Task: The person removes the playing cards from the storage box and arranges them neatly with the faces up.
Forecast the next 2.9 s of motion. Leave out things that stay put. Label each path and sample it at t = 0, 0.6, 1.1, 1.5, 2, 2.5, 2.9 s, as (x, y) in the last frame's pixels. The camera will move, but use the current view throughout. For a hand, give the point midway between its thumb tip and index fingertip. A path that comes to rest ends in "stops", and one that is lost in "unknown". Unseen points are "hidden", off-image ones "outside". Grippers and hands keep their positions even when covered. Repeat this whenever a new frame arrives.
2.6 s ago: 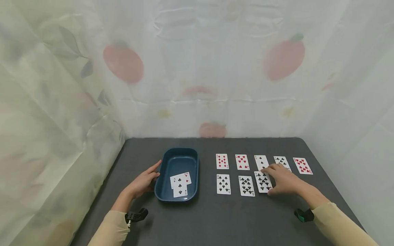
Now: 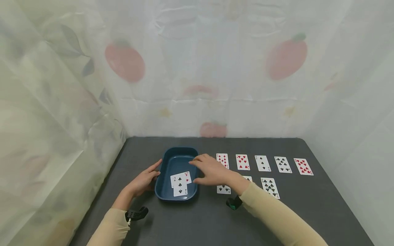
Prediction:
right hand: (187, 173) (178, 186) (176, 187) (176, 186) (175, 188) (174, 189) (176, 183)

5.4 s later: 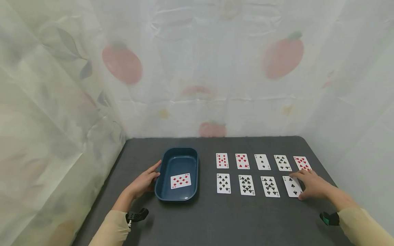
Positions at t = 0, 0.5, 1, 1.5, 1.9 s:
right hand: (291, 189) (290, 190) (291, 191) (275, 173) (223, 164)

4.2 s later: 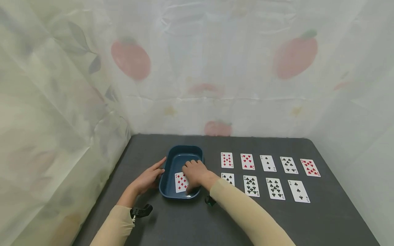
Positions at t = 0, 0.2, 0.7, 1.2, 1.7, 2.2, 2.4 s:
eight of diamonds playing card: (182, 182) (181, 184) (178, 187) (178, 187) (181, 181) (193, 169) (205, 166)
right hand: (180, 184) (180, 184) (176, 187) (175, 187) (177, 180) (190, 169) (203, 165)

